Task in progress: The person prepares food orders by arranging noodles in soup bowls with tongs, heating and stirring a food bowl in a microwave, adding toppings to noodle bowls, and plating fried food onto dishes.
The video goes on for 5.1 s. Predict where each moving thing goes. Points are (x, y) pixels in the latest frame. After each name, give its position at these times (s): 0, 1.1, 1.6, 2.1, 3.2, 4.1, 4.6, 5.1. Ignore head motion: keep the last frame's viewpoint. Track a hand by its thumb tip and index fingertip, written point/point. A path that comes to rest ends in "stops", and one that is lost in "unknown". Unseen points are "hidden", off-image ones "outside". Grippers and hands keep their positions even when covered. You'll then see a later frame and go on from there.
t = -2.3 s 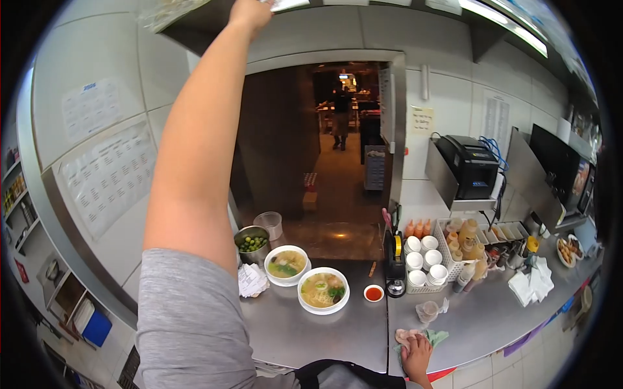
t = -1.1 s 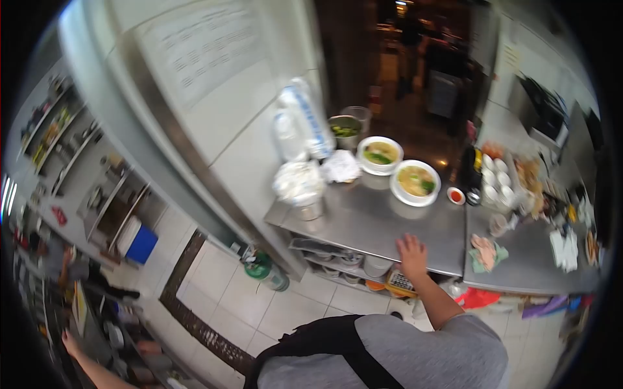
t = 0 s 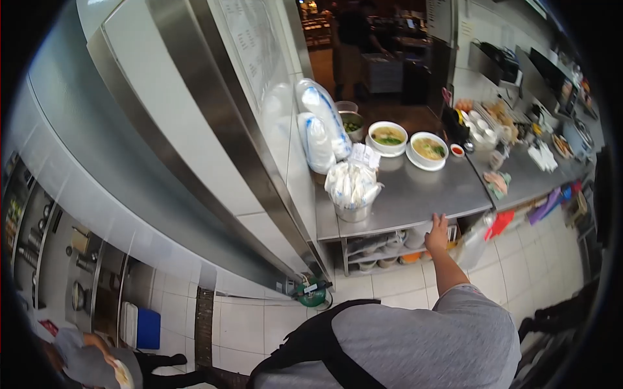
white square dish of pale fried rolls: (121, 372) outside (372, 306) (462, 217) (494, 183) (497, 180) (497, 182) (505, 182)
left hand: outside outside (346, 322)/(352, 303) (446, 208)/(451, 208) (486, 166)/(483, 173) (489, 164)/(485, 170) (489, 165)/(485, 172) (498, 163)/(495, 169)
right hand: (429, 236)/(438, 215) (389, 322)/(387, 310) (493, 330)/(496, 326) (483, 324)/(483, 324) (503, 170)/(503, 167) (507, 190)/(508, 189) (502, 173)/(497, 166) (513, 176)/(509, 168)

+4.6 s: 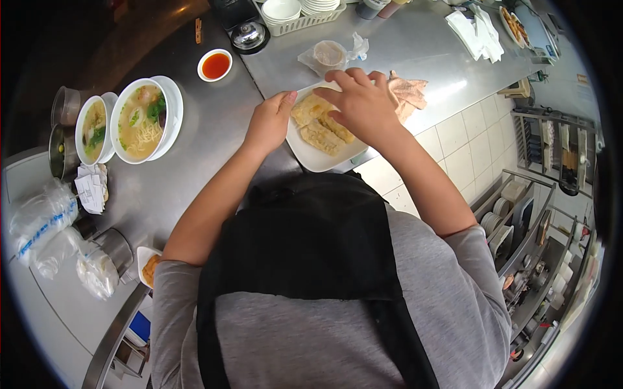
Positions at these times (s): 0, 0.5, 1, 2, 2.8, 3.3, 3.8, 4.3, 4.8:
white square dish of pale fried rolls: (324, 129) (352, 120) (355, 115) (214, 159) (215, 163) (216, 166) stops
white square dish of sliced breaded cutlet: (150, 267) (150, 267) (150, 267) (150, 267) (150, 267) (131, 264) (164, 218) stops
pink cloth: (407, 94) (407, 94) (399, 98) (390, 101) (403, 106) stops
left hand: (294, 93)/(293, 99) (330, 76)/(329, 83) (331, 73)/(330, 81) (175, 171)/(183, 164) (132, 247)/(127, 242) (139, 246)/(141, 246) (126, 259)/(131, 258) unknown
right hand: (338, 108)/(323, 91) (375, 119)/(364, 97) (411, 104)/(414, 82) (380, 104)/(381, 94) (256, 137)/(254, 122) (248, 151)/(245, 134) (265, 172)/(258, 150) (343, 131)/(347, 115) (347, 131)/(348, 120)

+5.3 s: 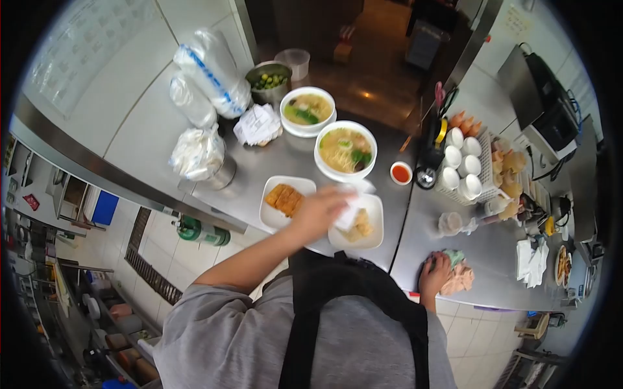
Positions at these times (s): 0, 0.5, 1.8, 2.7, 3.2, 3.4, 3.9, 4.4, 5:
white square dish of pale fried rolls: (357, 223) (357, 223) (357, 223) (380, 204) (406, 111) (396, 100) (391, 106) stops
paper order ticket: (351, 204) (261, 119) (257, 125) stops
wooden clothespin: (406, 143) (406, 143) (386, 207) (416, 98) stops
left hand: (344, 210)/(354, 194) (261, 130)/(251, 120) (265, 173)/(270, 173) (265, 173)/(269, 174) (267, 176)/(268, 177) (267, 176)/(268, 176) (266, 174)/(270, 174) (267, 182)/(268, 188) (315, 198)/(313, 210)
right hand: (431, 260)/(435, 255) (431, 259)/(436, 253) (387, 193)/(393, 192) (404, 218)/(400, 214) (421, 127)/(418, 128) (412, 115)/(407, 116) (402, 119)/(399, 120) (409, 191)/(396, 190) (462, 319)/(459, 313)

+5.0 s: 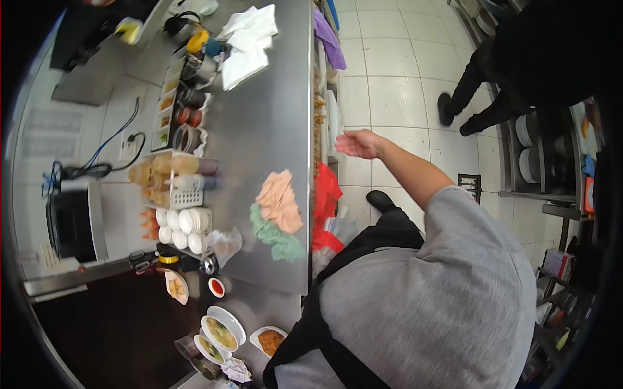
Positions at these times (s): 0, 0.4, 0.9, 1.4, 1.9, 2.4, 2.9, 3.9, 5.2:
white square dish of sliced breaded cutlet: (270, 341) (270, 341) (258, 330) (263, 325) (282, 318) (282, 347) (276, 353) (272, 354) (266, 278)
large white bowl of noodle soup on saucer: (222, 331) (222, 331) (222, 331) (222, 331) (222, 331) (222, 331) (222, 331) (208, 325) (209, 320)
wooden clothespin: hidden hidden hidden (331, 87) (333, 99) (208, 316) (200, 294) stops
left hand: (265, 342)/(275, 338) (270, 334)/(282, 329) (270, 339)/(283, 332) (275, 336)/(287, 328) (275, 340)/(281, 333) (271, 367)/(275, 361) (268, 372)/(269, 365) (270, 374)/(271, 368) (250, 299)/(257, 293)
right hand: (344, 130)/(336, 138) (329, 86)/(323, 88) (322, 75)/(313, 85) (329, 87)/(330, 89) (337, 97)/(334, 105) (200, 312)/(204, 308) (191, 301)/(196, 295) (226, 319)/(233, 319) (265, 263)/(262, 263)

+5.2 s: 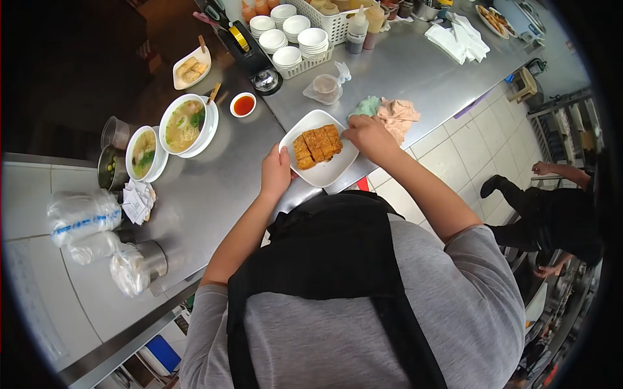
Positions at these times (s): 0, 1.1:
left hand: (285, 147)/(291, 149) (303, 165)/(300, 153)
right hand: (351, 138)/(346, 135) (373, 130)/(380, 113)

